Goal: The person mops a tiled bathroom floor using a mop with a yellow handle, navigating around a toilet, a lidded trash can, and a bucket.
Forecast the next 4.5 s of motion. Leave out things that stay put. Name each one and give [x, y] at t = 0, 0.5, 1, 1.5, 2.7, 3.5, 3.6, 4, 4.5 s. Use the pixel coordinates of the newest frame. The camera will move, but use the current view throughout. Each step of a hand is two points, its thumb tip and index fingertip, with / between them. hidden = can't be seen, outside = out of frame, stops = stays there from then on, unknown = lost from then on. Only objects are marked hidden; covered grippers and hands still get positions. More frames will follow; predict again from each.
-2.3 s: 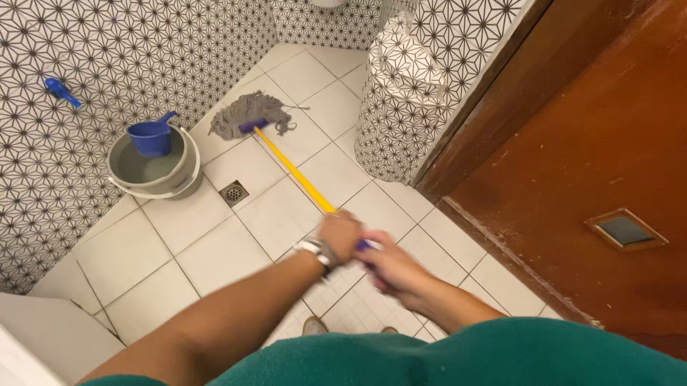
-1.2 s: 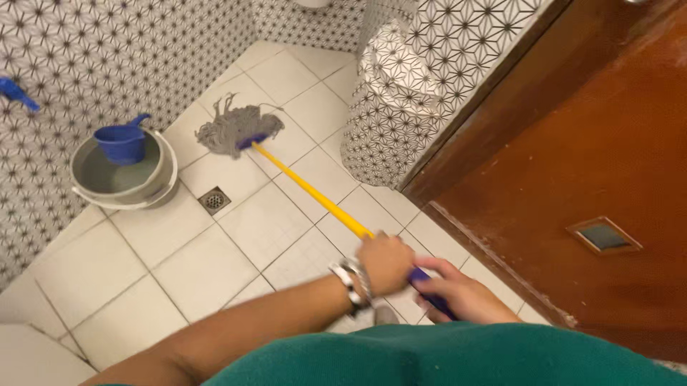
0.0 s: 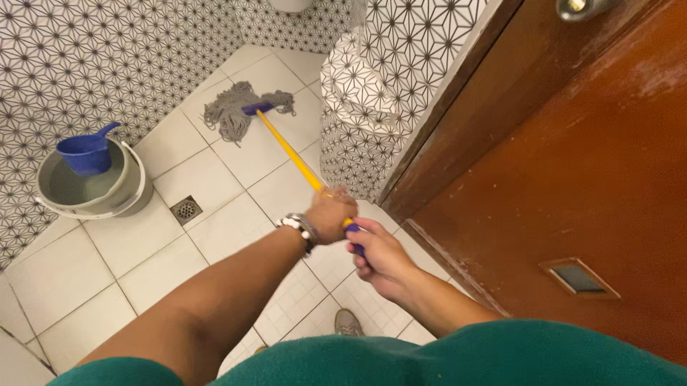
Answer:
string mop with yellow handle: [290, 151] [318, 155] [318, 154] [271, 113] [277, 97] [285, 57] [275, 52] [274, 68] [228, 35]
left hand: [353, 232]/[352, 220] [402, 241]/[398, 233] [415, 255]/[419, 240] [323, 193]/[323, 185] [338, 185]/[338, 179] [320, 126]/[321, 115] [296, 117]/[300, 103] [310, 151]/[319, 136] [246, 91]/[234, 84]
right hand: [351, 234]/[350, 220] [406, 244]/[400, 231] [425, 258]/[418, 244] [311, 189]/[313, 186] [317, 167]/[315, 168] [308, 111]/[311, 113] [289, 101]/[290, 105] [315, 137]/[312, 146] [257, 76]/[253, 91]

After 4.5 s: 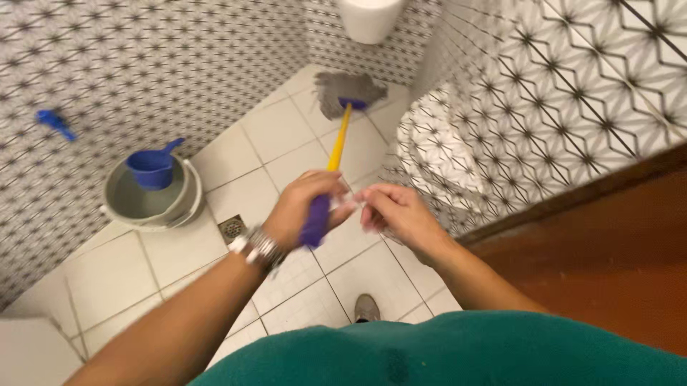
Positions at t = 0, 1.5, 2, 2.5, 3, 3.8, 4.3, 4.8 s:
string mop with yellow handle: [339, 145] [315, 205] [268, 295] [242, 347] [237, 322] outside outside outside
left hand: [348, 207]/[337, 199] [278, 306]/[275, 298] outside outside outside outside unknown
right hand: [362, 190]/[351, 198] [279, 267]/[284, 257] [241, 315]/[248, 303] [222, 374]/[226, 357] [229, 325]/[231, 318] outside outside outside

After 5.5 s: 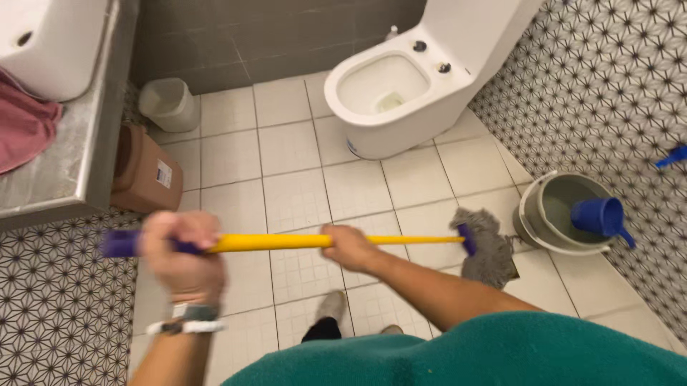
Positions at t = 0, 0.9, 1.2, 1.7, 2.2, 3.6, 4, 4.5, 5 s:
string mop with yellow handle: [377, 239] [290, 210] [350, 194] [219, 174] [337, 163] [226, 176] [344, 141] [335, 142] [360, 144]
left hand: [166, 217]/[182, 241] [65, 201]/[91, 220] [203, 187]/[219, 196] outside [227, 190]/[235, 193] outside [215, 131]/[223, 144] [158, 126]/[173, 148] [209, 143]/[226, 153]
right hand: [324, 251]/[325, 243] [255, 231]/[259, 226] [319, 211]/[323, 207] [183, 197]/[191, 197] [326, 189]/[330, 185] [185, 213]/[184, 207] [315, 168]/[319, 166] [297, 172]/[299, 168] [324, 174]/[327, 169]

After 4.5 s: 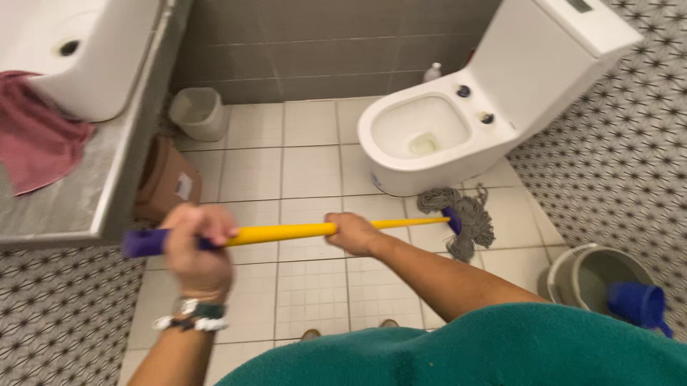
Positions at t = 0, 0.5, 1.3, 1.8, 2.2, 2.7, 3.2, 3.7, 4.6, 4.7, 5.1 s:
string mop with yellow handle: [378, 224] [405, 228] [259, 219] [235, 236] [277, 193] [316, 166] [361, 160] [374, 175] [399, 164] [393, 160] [346, 180]
left hand: [191, 213]/[204, 236] [245, 232]/[261, 243] [138, 328]/[161, 324] [170, 304]/[187, 313] [239, 263]/[237, 262] [295, 211]/[295, 220] [371, 220]/[359, 237] [376, 230]/[362, 254] [420, 222]/[399, 253] [415, 203]/[395, 235] [341, 232]/[327, 259]
right hand: [328, 237]/[330, 231] [355, 238]/[358, 233] [248, 254]/[251, 246] [187, 311]/[172, 297] [255, 247]/[253, 237] [283, 221]/[272, 214] [325, 236]/[320, 222] [335, 257]/[325, 246] [362, 257]/[338, 232] [360, 233]/[347, 214] [302, 258]/[293, 247]

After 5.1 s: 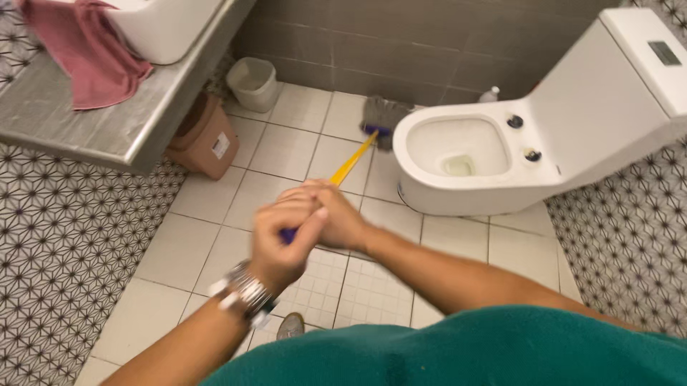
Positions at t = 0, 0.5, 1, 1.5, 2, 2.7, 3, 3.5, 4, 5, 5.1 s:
string mop with yellow handle: [346, 168] [296, 155] [245, 159] [202, 157] [230, 141] [191, 137] [197, 160] [308, 162] [348, 178] [377, 167] [380, 168]
left hand: [321, 213]/[301, 235] [297, 196]/[278, 214] [223, 197]/[218, 216] [147, 198]/[143, 227] [218, 191]/[212, 202] [195, 174]/[183, 192] [205, 210]/[195, 231] [351, 219]/[332, 231] [411, 245]/[383, 258] [425, 262]/[411, 256] [437, 264]/[416, 258]
right hand: [286, 231]/[280, 219] [269, 212]/[265, 203] [216, 225]/[208, 210] [158, 237]/[144, 218] [217, 206]/[216, 193] [188, 195]/[188, 185] [198, 226]/[194, 210] [313, 228]/[312, 217] [350, 232]/[341, 217] [374, 245]/[366, 229] [379, 247]/[372, 231]

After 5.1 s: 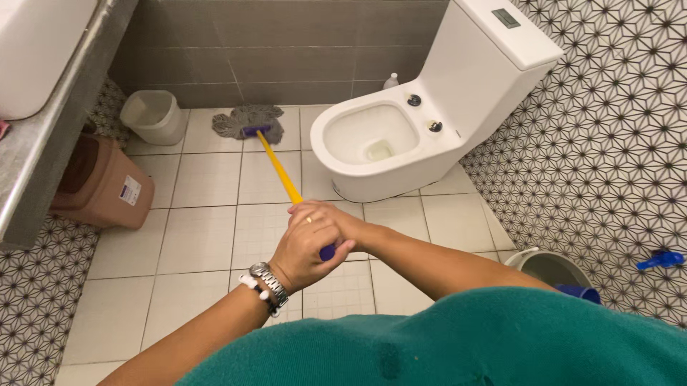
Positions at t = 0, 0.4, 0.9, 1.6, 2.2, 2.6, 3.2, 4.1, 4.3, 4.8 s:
string mop with yellow handle: [280, 170] [301, 170] [314, 170] [296, 161] [335, 177] [291, 160] [265, 165] [250, 169] [267, 184] [227, 179]
left hand: [354, 246]/[334, 246] [412, 210]/[401, 208] [361, 236]/[371, 176] [333, 192]/[331, 183] [400, 198]/[393, 196] [349, 191]/[339, 190] [316, 194]/[307, 186] [317, 192]/[306, 193] [352, 188]/[347, 183] [288, 206]/[282, 193]
right hand: [303, 246]/[293, 234] [337, 238]/[328, 208] [370, 229]/[384, 214] [322, 211]/[335, 209] [466, 173]/[481, 181] [363, 195]/[371, 197] [318, 196]/[330, 201] [317, 192]/[328, 198] [400, 134]/[406, 158] [283, 214]/[292, 220]

